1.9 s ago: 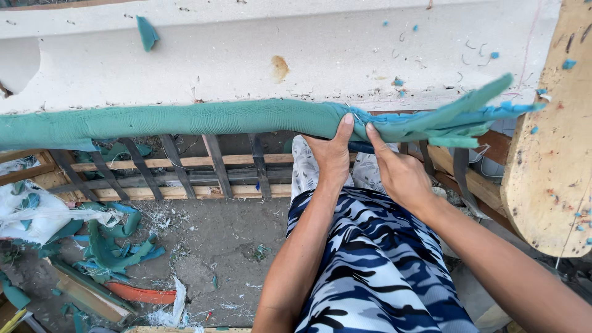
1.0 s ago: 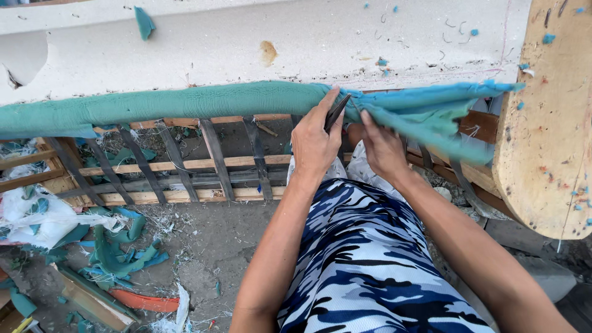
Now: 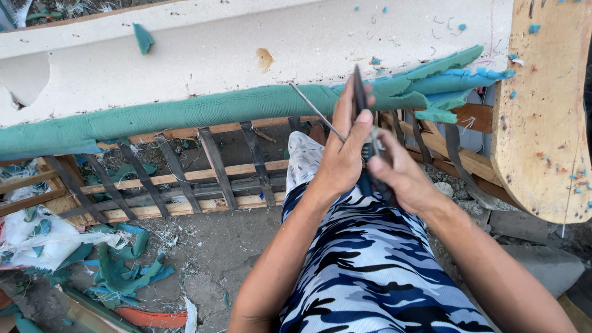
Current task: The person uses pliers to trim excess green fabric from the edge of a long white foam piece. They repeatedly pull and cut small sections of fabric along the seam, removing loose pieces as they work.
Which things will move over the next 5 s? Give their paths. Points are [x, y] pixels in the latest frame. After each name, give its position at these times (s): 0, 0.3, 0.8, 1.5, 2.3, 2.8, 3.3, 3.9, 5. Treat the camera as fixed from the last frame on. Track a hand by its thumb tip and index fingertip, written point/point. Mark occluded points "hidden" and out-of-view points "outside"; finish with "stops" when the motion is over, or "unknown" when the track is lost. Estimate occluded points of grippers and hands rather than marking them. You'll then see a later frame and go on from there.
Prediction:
needle-nose pliers with blue and grey handles: [364, 137] [469, 113] [433, 106] [398, 106] [374, 133] [392, 131] [375, 122] [292, 141] [325, 127]
screwdriver with black handle: [335, 131] [349, 148] [366, 167] [362, 173] [357, 178] [319, 143] [326, 144] [243, 123] [356, 121]
long green and blue foam strip: [287, 101] [287, 101] [288, 102] [287, 104] [286, 105] [279, 105] [277, 104] [273, 92] [277, 107]
left hand: [366, 113]/[358, 74] [378, 122]/[384, 77] [350, 156]/[367, 115] [346, 155]/[365, 118] [343, 152]/[359, 124] [304, 126]/[316, 96] [309, 128]/[317, 97] [270, 102]/[290, 127] [309, 129]/[318, 101]
right hand: [379, 160]/[365, 136] [442, 140]/[450, 121] [428, 136]/[418, 124] [408, 127]/[401, 132] [350, 135]/[351, 132] [391, 159]/[383, 156] [376, 148]/[368, 145] [314, 175]/[311, 136] [405, 166]/[386, 132]

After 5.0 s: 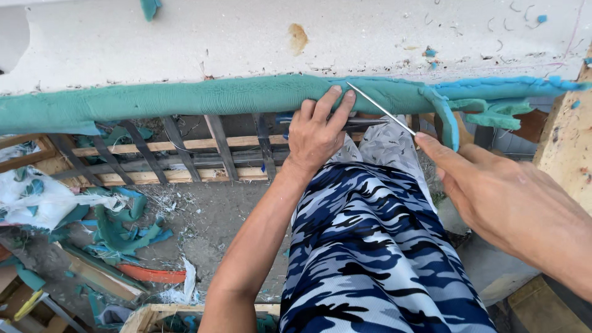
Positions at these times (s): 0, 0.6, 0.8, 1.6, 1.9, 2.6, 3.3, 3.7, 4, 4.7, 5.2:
screwdriver with black handle: [398, 122] [411, 127] [404, 131] [392, 129] [378, 127] [363, 145] [401, 129] [417, 128] [400, 136] [411, 127] [410, 127]
left hand: [336, 121]/[354, 93] [337, 112]/[359, 95] [340, 110]/[359, 95] [338, 114]/[358, 95] [339, 108]/[364, 92] [346, 107]/[365, 93] [347, 109]/[364, 101] [346, 107]/[365, 99] [343, 111]/[372, 89] [334, 112]/[362, 98] [341, 110]/[366, 98]
right hand: [450, 182]/[431, 138] [448, 185]/[433, 137] [443, 185]/[429, 137] [412, 175]/[410, 136] [391, 174]/[390, 142] [343, 151]/[339, 128] [427, 179]/[416, 132] [461, 179]/[440, 132] [435, 195]/[414, 145] [446, 174]/[430, 135] [447, 177]/[430, 136]

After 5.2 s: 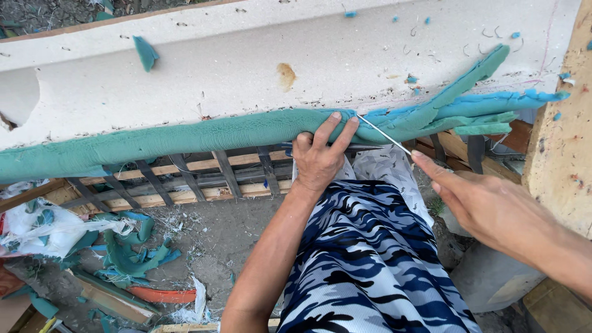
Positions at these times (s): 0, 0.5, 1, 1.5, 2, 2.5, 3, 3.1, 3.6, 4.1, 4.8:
needle-nose pliers with blue and grey handles: [355, 147] [352, 143] [348, 145] [323, 160] [307, 130] [303, 126] [327, 140] [330, 142] [365, 138] [376, 165] [509, 170]
screwdriver with black handle: [400, 146] [372, 147] [370, 127] [356, 162] [306, 157] [297, 147] [319, 163] [331, 163] [362, 152] [356, 140] [465, 125]
long green and blue foam strip: [294, 124] [292, 121] [292, 121] [299, 130] [291, 121] [286, 120] [297, 124] [299, 126] [305, 130] [305, 130] [318, 133]
left hand: [333, 133]/[356, 122] [334, 130]/[359, 119] [328, 134]/[356, 120] [354, 167]/[344, 142] [318, 130]/[316, 114] [316, 123]/[317, 111] [343, 142]/[344, 122] [355, 135]/[360, 119] [391, 131]/[394, 130] [392, 137]/[396, 127] [455, 127]/[458, 90]
right hand: [439, 193]/[419, 154] [373, 174]/[373, 145] [377, 157]/[369, 125] [379, 196]/[373, 166] [366, 138]/[378, 95] [359, 141]/[350, 113] [373, 167]/[377, 135] [379, 178]/[386, 142] [372, 212]/[396, 162] [385, 216]/[400, 166] [471, 199]/[479, 165]

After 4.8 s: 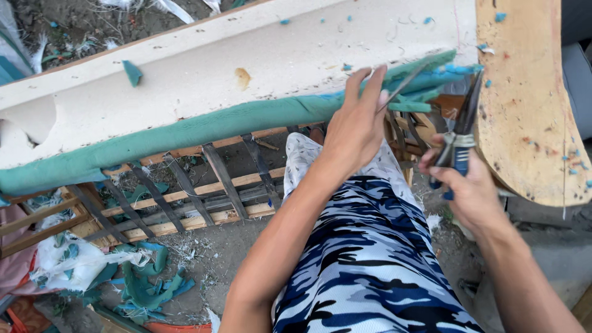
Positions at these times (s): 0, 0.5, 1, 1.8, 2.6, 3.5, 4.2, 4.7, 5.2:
needle-nose pliers with blue and grey handles: [460, 139] [456, 135] [430, 131] [496, 145] outside [587, 111] outside hidden hidden
screwdriver with black handle: [393, 94] [380, 150] [395, 137] [426, 110] [529, 114] [499, 100] [462, 40] [466, 25] [485, 74]
long green and blue foam strip: [264, 114] [270, 114] [295, 117] [292, 113] [275, 109] [280, 109] [276, 109] [276, 108] [272, 111]
left hand: [383, 96]/[381, 66] [368, 137]/[384, 106] [398, 110]/[397, 85] [419, 74]/[422, 70] [419, 110]/[426, 96] [449, 83]/[456, 69] [448, 69]/[447, 62] [458, 56]/[450, 54] [432, 108]/[432, 88]
right hand: [431, 172]/[434, 140] [444, 169]/[438, 135] [413, 155]/[402, 139] [465, 156]/[467, 143] [583, 150]/outside [559, 139]/outside outside unknown

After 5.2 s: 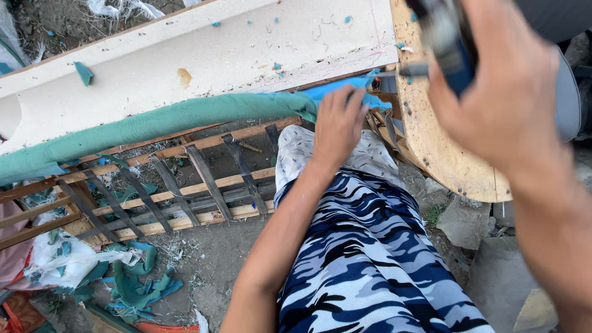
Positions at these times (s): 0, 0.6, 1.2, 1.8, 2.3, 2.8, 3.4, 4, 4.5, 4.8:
needle-nose pliers with blue and grey handles: hidden [516, 161] [394, 65] [556, 39] [538, 119] [556, 143] [582, 155] [538, 54] [489, 72] [471, 118]
screwdriver with black handle: [406, 72] [430, 126] [406, 81] [374, 23] [430, 118] [442, 156] [460, 122] [439, 33] [355, 33] [377, 151]
left hand: [367, 105]/[364, 86] [376, 113]/[374, 95] [396, 86]/[409, 61] [398, 18]/[397, 24] [457, 102]/[428, 109] [475, 149]/[439, 142] [492, 119]/[456, 117] [469, 30]/[450, 33] outside [399, 142]/[379, 149]

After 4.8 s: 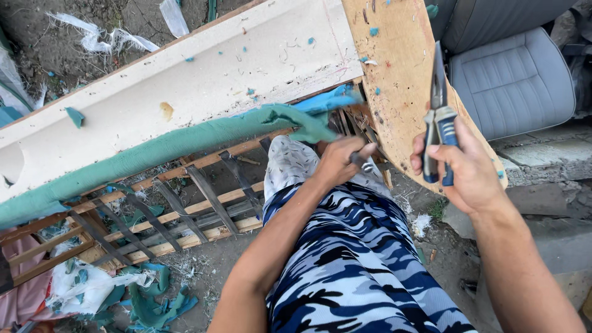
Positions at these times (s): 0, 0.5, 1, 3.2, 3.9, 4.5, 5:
needle-nose pliers with blue and grey handles: [440, 120] [426, 134] [420, 143] [419, 81] [399, 155] [378, 137] [388, 109]
screwdriver with black handle: [357, 159] [309, 131] [336, 140] [309, 41] [330, 104] [343, 145] [346, 144]
left hand: [377, 149]/[359, 157] [340, 99]/[335, 112] [362, 107]/[344, 118] outside [336, 162]/[340, 149] [323, 131]/[332, 106] [331, 130]/[336, 105]
right hand: [431, 150]/[429, 110] [421, 167]/[414, 137] [413, 170]/[432, 123] [418, 116]/[442, 42] [396, 180]/[390, 153] [375, 158]/[370, 142] [402, 137]/[397, 120]

